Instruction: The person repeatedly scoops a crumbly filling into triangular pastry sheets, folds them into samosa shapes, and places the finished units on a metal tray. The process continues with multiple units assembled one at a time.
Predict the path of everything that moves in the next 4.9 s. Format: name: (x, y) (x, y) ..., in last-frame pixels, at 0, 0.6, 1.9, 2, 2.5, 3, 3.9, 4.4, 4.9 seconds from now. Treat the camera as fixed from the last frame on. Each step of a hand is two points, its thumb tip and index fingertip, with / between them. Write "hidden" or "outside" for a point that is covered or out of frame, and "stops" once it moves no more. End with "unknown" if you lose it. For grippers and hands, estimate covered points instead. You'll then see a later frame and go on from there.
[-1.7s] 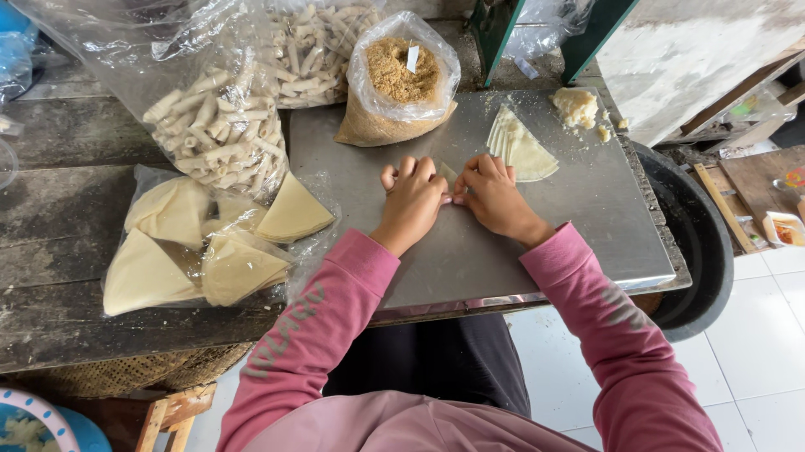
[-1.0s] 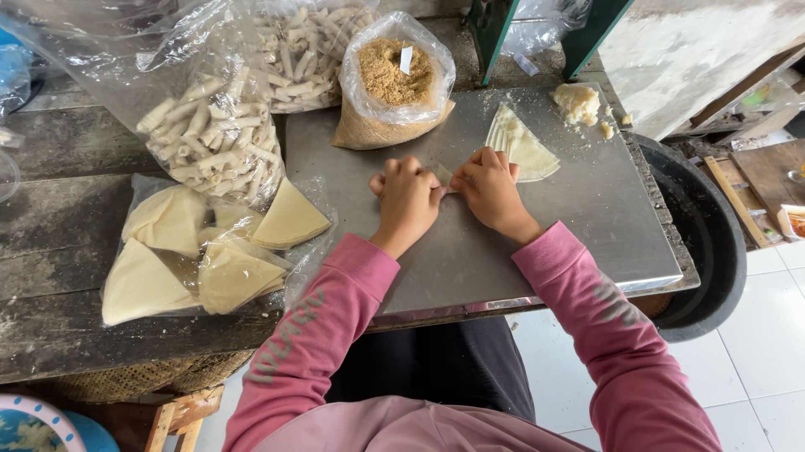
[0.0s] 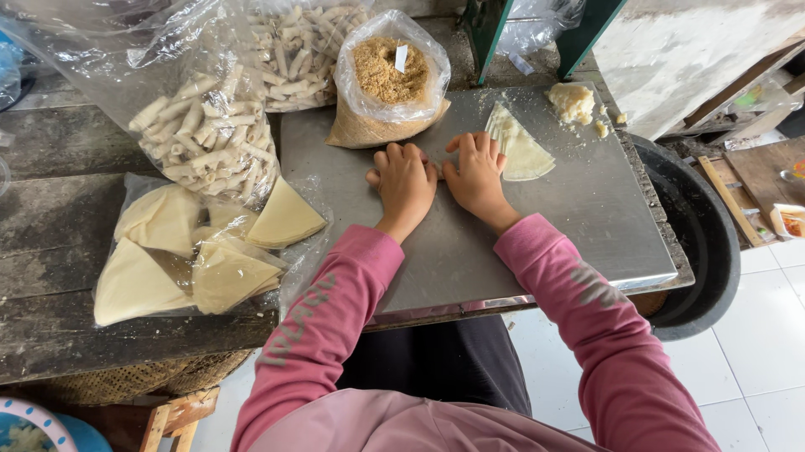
triangular pastry sheet: (438, 169) (440, 170) (440, 155) (441, 149) outside hidden hidden hidden hidden
left hand: (431, 167)/(422, 160) (429, 156)/(424, 152) (429, 159)/(433, 153) (422, 153)/(427, 146) (134, 4)/(134, 1) (178, 7)/outside (496, 156)/(497, 158) (516, 132)/(518, 132) (517, 146)/(535, 128)
right hand: (447, 166)/(452, 150) (462, 175)/(442, 168) (448, 158)/(445, 143) (446, 158)/(449, 133) (457, 149)/(469, 113) (491, 134)/(497, 114) (529, 141)/(531, 137) (530, 128)/(532, 118) (579, 117)/(575, 107)

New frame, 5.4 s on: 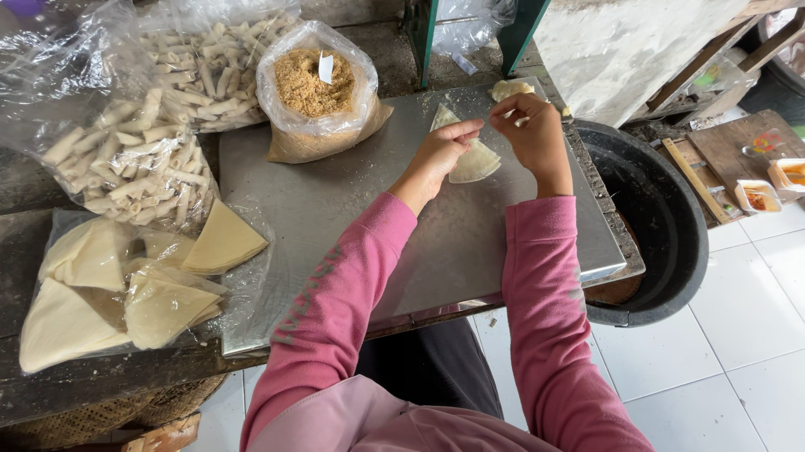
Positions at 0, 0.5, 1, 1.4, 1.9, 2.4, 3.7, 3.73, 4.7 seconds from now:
small white plastic scoop: (326, 68) (326, 68) (326, 68) (326, 68) (326, 68) (310, 46) (339, 83) (339, 82) (390, 193)
triangular pastry sheet: hidden hidden (472, 131) (407, 178) (397, 205) stops
left hand: (467, 146)/(481, 128) (456, 174)/(460, 173) (454, 146)/(452, 137) (400, 155)/(407, 174) (381, 202)/(374, 190) (377, 210)/(370, 195) (376, 210)/(368, 198) (376, 210)/(367, 198) (369, 215)/(368, 197)
right hand: (495, 121)/(498, 113) (535, 144)/(516, 136) (486, 130)/(487, 126) (427, 184)/(421, 175) (340, 71)/(321, 55) (314, 46)/(312, 37) (343, 69)/(345, 64) (343, 70)/(344, 66) (395, 181)/(394, 175)

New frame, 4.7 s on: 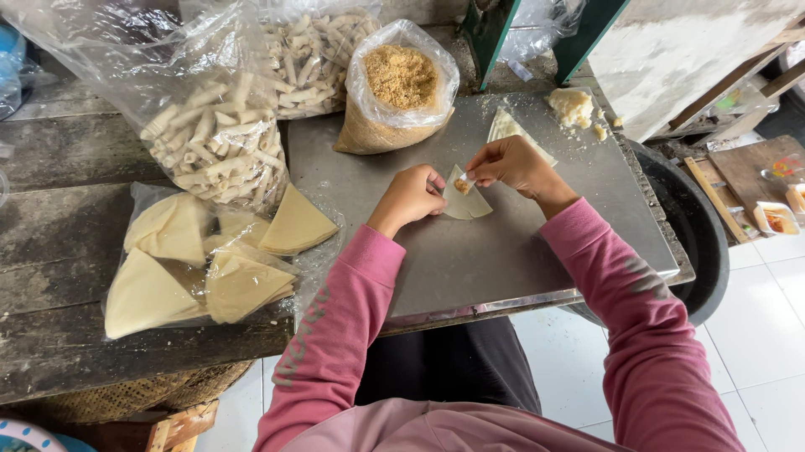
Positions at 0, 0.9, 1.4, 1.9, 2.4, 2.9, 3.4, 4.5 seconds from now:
small white plastic scoop: (463, 185) (460, 194) (481, 174) (410, 80) stops
left hand: (441, 205)/(439, 187) (446, 203)/(442, 185) (447, 201)/(442, 184) (450, 196)/(448, 182) (454, 196)/(454, 182) (464, 203)/(460, 195) (462, 204)/(457, 202) (460, 193)/(452, 190)
right hand: (470, 173)/(469, 168) (464, 181)/(460, 177) (486, 162)/(485, 162) (459, 78)/(459, 61) (484, 210)/(494, 204) (479, 203)/(487, 192) (469, 211)/(468, 197) (465, 198)/(470, 195)

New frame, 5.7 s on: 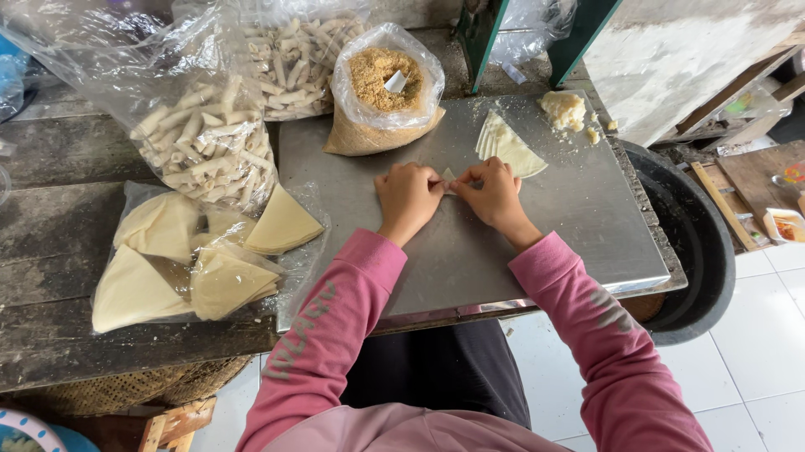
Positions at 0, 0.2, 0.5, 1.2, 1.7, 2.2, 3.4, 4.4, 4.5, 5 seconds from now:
small white plastic scoop: (395, 82) (395, 82) (395, 82) (395, 82) (395, 82) (395, 82) (395, 82) (387, 75) (406, 53) (389, 55)
triangular pastry sheet: hidden hidden hidden hidden hidden hidden (470, 149) (446, 190) stops
left hand: (447, 185)/(439, 185) (449, 183)/(441, 183) (446, 186)/(440, 186) (439, 157)/(433, 157) (413, 116)/(396, 109) unknown
right hand: (452, 189)/(459, 187) (454, 187)/(461, 181) (456, 185)/(457, 183) (448, 142)/(463, 138) (479, 124)/(487, 126) (510, 127)/(516, 129) (481, 147)/(478, 141) (400, 70)/(393, 65) (405, 58)/(401, 53) (397, 46)/(389, 41)

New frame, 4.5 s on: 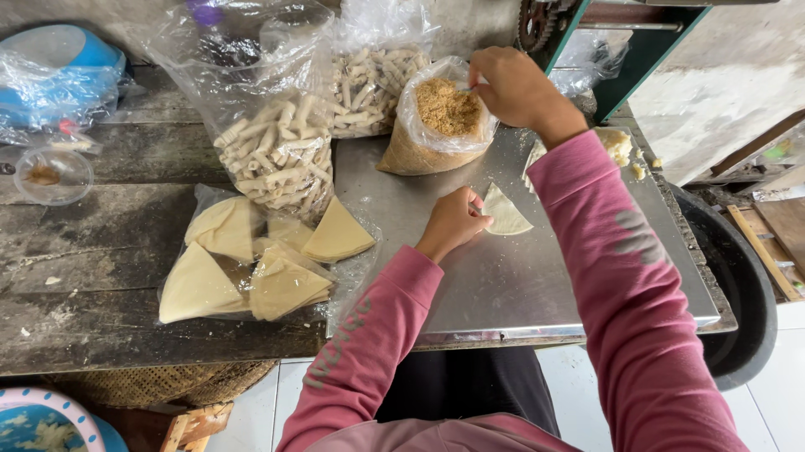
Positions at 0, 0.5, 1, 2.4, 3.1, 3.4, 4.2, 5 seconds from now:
small white plastic scoop: (479, 83) (461, 84) (467, 94) hidden (457, 106) stops
left hand: (489, 220)/(478, 206) (488, 218)/(479, 205) (488, 220)/(480, 206) (482, 223)/(478, 210) (492, 217)/(488, 211) stops
right hand: (478, 88)/(476, 83) (470, 77)/(464, 71) (471, 93)/(467, 88) (530, 224)/(528, 227) (486, 114)/(498, 91) (521, 211)/(535, 200) (515, 230)/(511, 219) (505, 219)/(507, 214)

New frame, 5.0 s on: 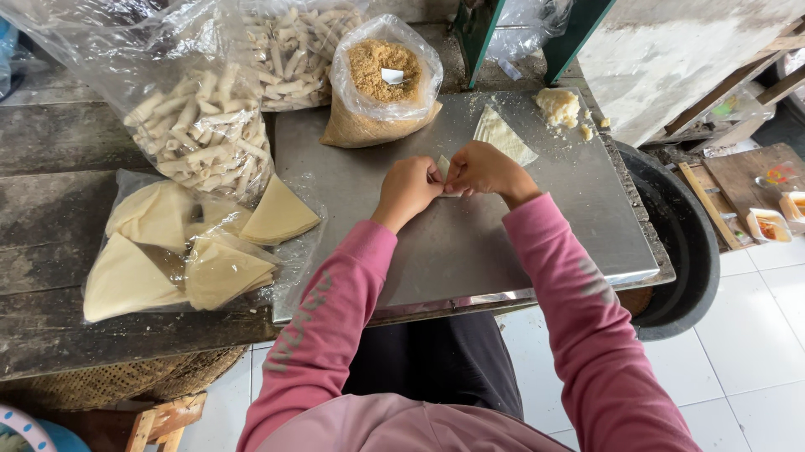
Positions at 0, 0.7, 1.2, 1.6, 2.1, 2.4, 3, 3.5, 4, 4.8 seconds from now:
triangular pastry sheet: (445, 177) (447, 176) (446, 171) (448, 173) (449, 180) (443, 161) (444, 136) hidden hidden hidden
left hand: (442, 184)/(435, 181) (442, 185)/(436, 180) (447, 182)/(442, 180) (447, 180)/(439, 176) (442, 185)/(435, 181) (432, 149)/(422, 142) (438, 137)/(431, 132) outside (497, 162)/(504, 147) (500, 139)/(500, 135)
right hand: (450, 189)/(452, 185) (454, 185)/(455, 180) (453, 185)/(458, 179) (454, 180)/(459, 174) (456, 180)/(462, 175) (445, 151)/(460, 138) (472, 98)/(485, 97) (496, 155)/(501, 139) (505, 144)/(511, 140) (503, 169)/(509, 147)

